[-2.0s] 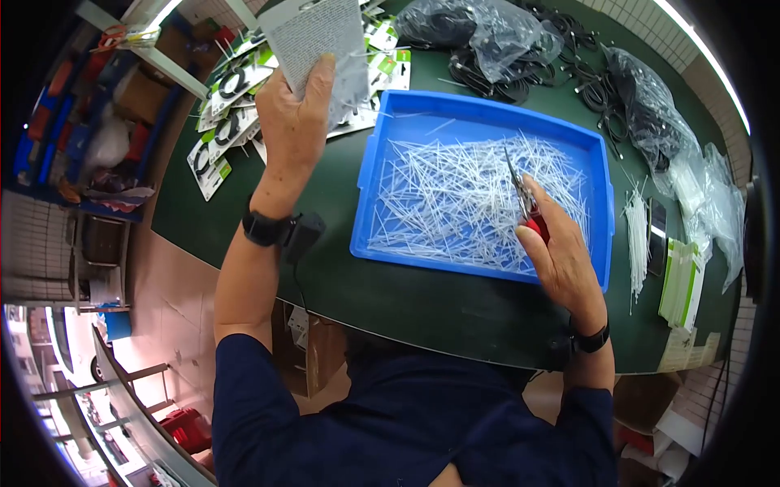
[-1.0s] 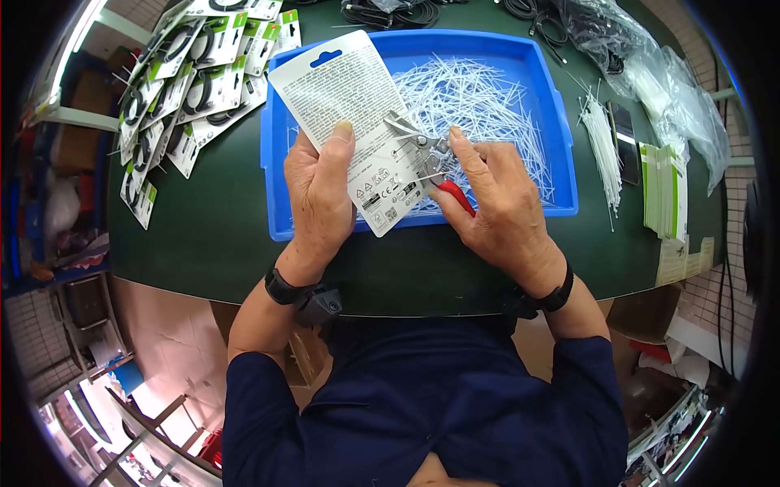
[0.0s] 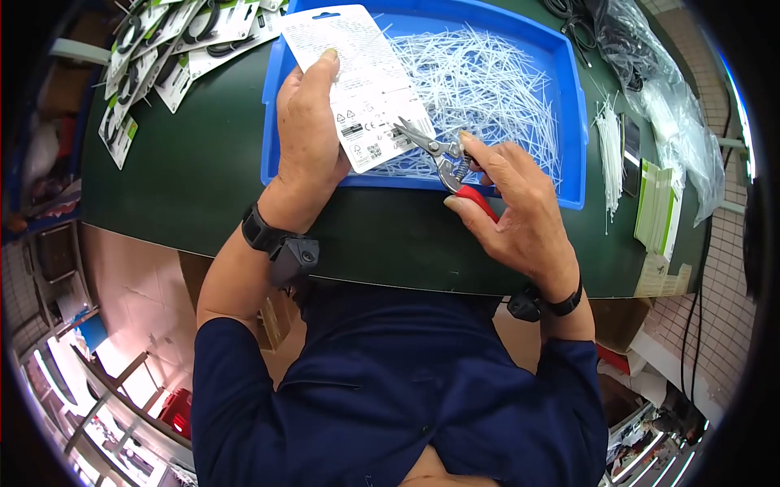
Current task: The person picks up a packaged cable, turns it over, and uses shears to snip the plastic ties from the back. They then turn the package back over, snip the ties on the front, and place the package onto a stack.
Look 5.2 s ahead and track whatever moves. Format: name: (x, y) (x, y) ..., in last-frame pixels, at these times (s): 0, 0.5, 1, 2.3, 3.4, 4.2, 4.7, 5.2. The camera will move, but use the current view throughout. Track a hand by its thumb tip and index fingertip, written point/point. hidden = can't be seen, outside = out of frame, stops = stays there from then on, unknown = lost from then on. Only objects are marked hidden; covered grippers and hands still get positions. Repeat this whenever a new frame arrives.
red-handled shears: (450, 163) (437, 160) (419, 148) (406, 161) (398, 165) (404, 159) (439, 142) (426, 153)
USB-C cable on green-white card: (360, 88) (354, 87) (358, 85) (231, 97) (257, 119) (269, 123) (293, 125) (324, 142)
left hand: (334, 55)/(359, 48) (322, 54)/(359, 45) (335, 59)/(370, 56) (256, 2)/(270, 56) (288, 20)/(275, 74) (295, 38)/(290, 78) (312, 50)/(308, 79) (347, 76)/(354, 100)
right hand: (462, 198)/(465, 135) (450, 199)/(452, 134) (425, 191)/(436, 114) (428, 199)/(422, 129) (423, 203)/(404, 129) (432, 195)/(412, 127) (423, 180)/(432, 117) (398, 174)/(426, 140)

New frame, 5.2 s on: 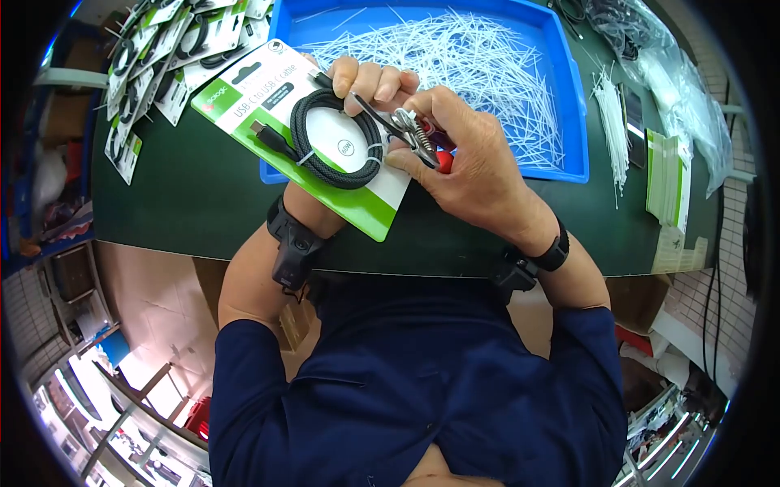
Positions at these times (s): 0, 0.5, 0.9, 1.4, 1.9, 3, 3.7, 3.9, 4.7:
red-handled shears: (412, 134) (427, 135) (399, 141) (456, 107) (486, 89) (475, 77) (475, 74) (464, 77) (446, 95)
USB-C cable on green-white card: (310, 134) (299, 128) (312, 129) (273, 130) (156, 293) hidden hidden hidden hidden
USB-C cable on green-white card: hidden hidden hidden hidden hidden (135, 84) (136, 30) (219, 24) (358, 62)
left hand: (325, 69)/(334, 91) (294, 52)/(322, 87) (311, 63)/(335, 104) (258, 53)/(286, 90) (117, 279)/(143, 281) (165, 66)/(157, 54) (133, 39)/(125, 47) (176, 13)/(189, 9) (344, 44)/(356, 31)
right hand: (387, 158)/(410, 121) (391, 156)/(407, 121) (391, 155)/(399, 125) (421, 136)/(434, 115) (467, 101)/(472, 66) (460, 112)/(464, 62) (469, 111)/(470, 58) (467, 116)/(465, 50) (457, 129)/(460, 61)

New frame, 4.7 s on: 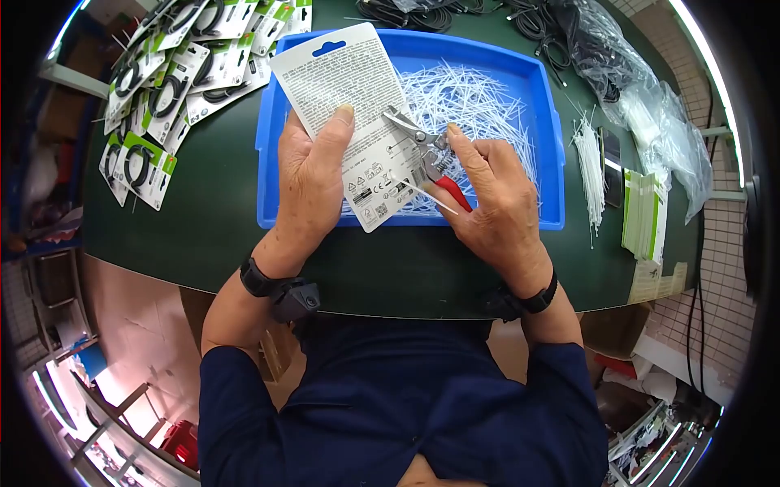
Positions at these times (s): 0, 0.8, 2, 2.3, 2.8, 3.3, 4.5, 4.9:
red-handled shears: (434, 156) (427, 197) (395, 190) (408, 186) (494, 105) (401, 178) (423, 167) (420, 182)
USB-C cable on green-white card: (356, 124) (344, 135) (346, 134) (354, 134) (338, 69) (268, 129) (271, 151) (325, 178)
left hand: (345, 107)/(356, 90) (317, 103)/(336, 91) (315, 112)/(343, 98) (326, 104)/(352, 93) (289, 40)/(325, 40) (303, 82)/(302, 105) (295, 86)/(299, 117) (341, 135)/(354, 141)
right hand: (442, 187)/(449, 126) (442, 225)/(434, 169) (408, 220)/(403, 158) (421, 215)/(420, 157) (475, 148)/(498, 77) (412, 216)/(403, 148) (415, 196)/(414, 146) (387, 200)/(411, 170)

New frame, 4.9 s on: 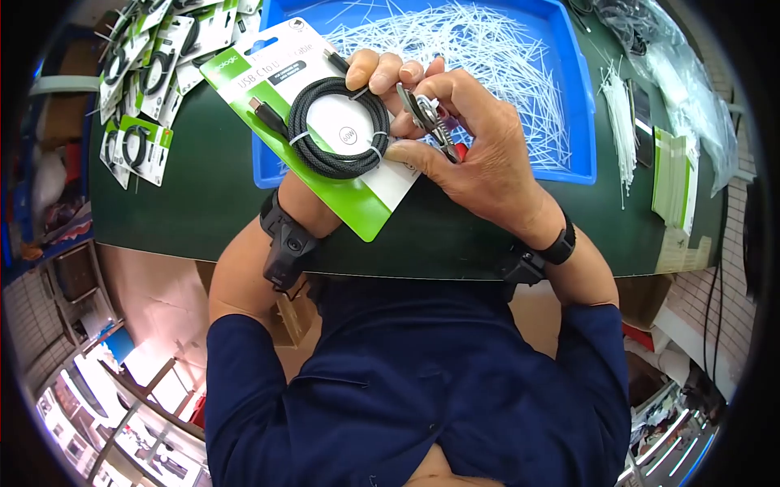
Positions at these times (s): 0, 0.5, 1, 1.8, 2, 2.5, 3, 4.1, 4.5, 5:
red-handled shears: (430, 122) (458, 137) (468, 83) (461, 94) (472, 82) (460, 79) (459, 92) (442, 84) (443, 85) (446, 113)
USB-C cable on green-white card: (317, 124) (185, 143) (169, 312) hidden hidden hidden hidden hidden hidden hidden
USB-C cable on green-white card: (140, 149) (140, 149) (140, 149) (146, 143) (129, 149) (239, 49) (363, 48) (350, 54) (350, 52) (370, 87)
left hand: (331, 75)/(347, 80) (176, 68)/(195, 107) (123, 312)/(134, 300) (129, 162)/(136, 134) (123, 172)/(121, 150) (187, 77)/(207, 53) (324, 25)/(345, 6) (324, 43)/(344, 21) (313, 45)/(337, 20) (338, 54)/(362, 44)
right hand: (391, 144)/(418, 107) (421, 141)/(431, 115) (446, 116)/(442, 74) (445, 123)/(436, 79) (453, 118)/(443, 63) (459, 129)/(461, 45) (462, 134)/(476, 59) (450, 123)/(461, 50) (450, 125)/(463, 53) (453, 148)/(461, 87)

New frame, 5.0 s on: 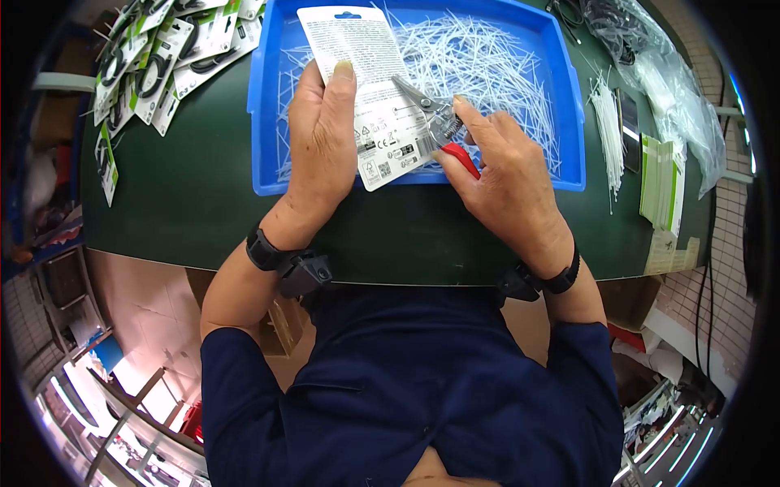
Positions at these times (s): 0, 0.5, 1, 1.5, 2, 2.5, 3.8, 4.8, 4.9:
red-handled shears: (442, 124) (442, 165) (438, 165) (408, 141) (408, 146) (470, 119) (378, 167) (398, 156) (407, 139)
USB-C cable on green-white card: (370, 97) (352, 89) (350, 85) (357, 84) (358, 80) (371, 53) (214, 108) (217, 115) (215, 115)
left hand: (342, 64)/(364, 55) (317, 59)/(342, 49) (312, 57)/(339, 46) (331, 68)/(352, 45) (340, 68)/(356, 44) (352, 47)/(354, 24) (230, 26)/(256, 89) (235, 36)/(276, 100) (229, 34)/(258, 85)
right hand: (449, 158)/(458, 99) (454, 206)/(453, 136) (445, 202)/(446, 136) (421, 185)/(422, 103) (417, 186)/(419, 112) (471, 164)/(484, 86) (409, 205)/(379, 134) (437, 175)/(395, 123) (427, 165)/(405, 104)

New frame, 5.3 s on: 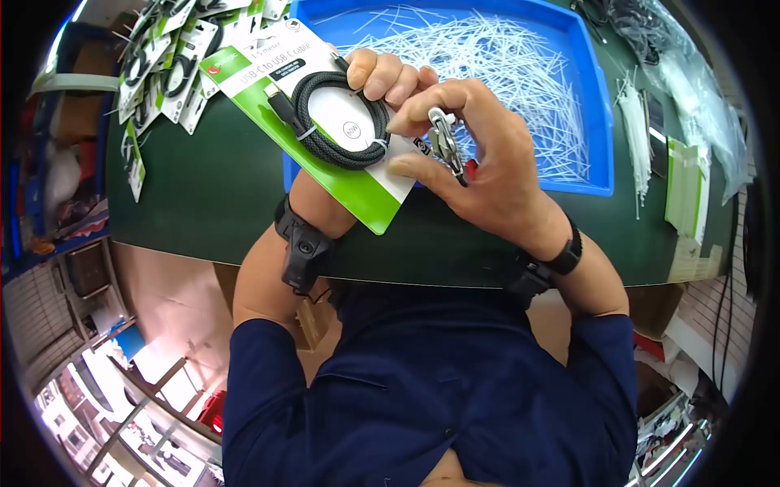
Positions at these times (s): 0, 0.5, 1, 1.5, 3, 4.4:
red-handled shears: (447, 146) (451, 195) (460, 227) (507, 248) (448, 150) (437, 147)
USB-C cable on green-white card: (319, 118) (331, 124) (342, 130) (223, 110) (314, 120) (278, 116)
left hand: (334, 63)/(348, 82) (333, 99)/(361, 95) (348, 55)/(360, 112) (225, 33)/(229, 72) (317, 58)/(331, 98) (286, 54)/(296, 81)
right hand: (395, 159)/(414, 119) (394, 157)/(410, 139) (403, 190)/(423, 189) (438, 240)/(461, 240) (392, 147)/(401, 126) (469, 138)/(432, 98)

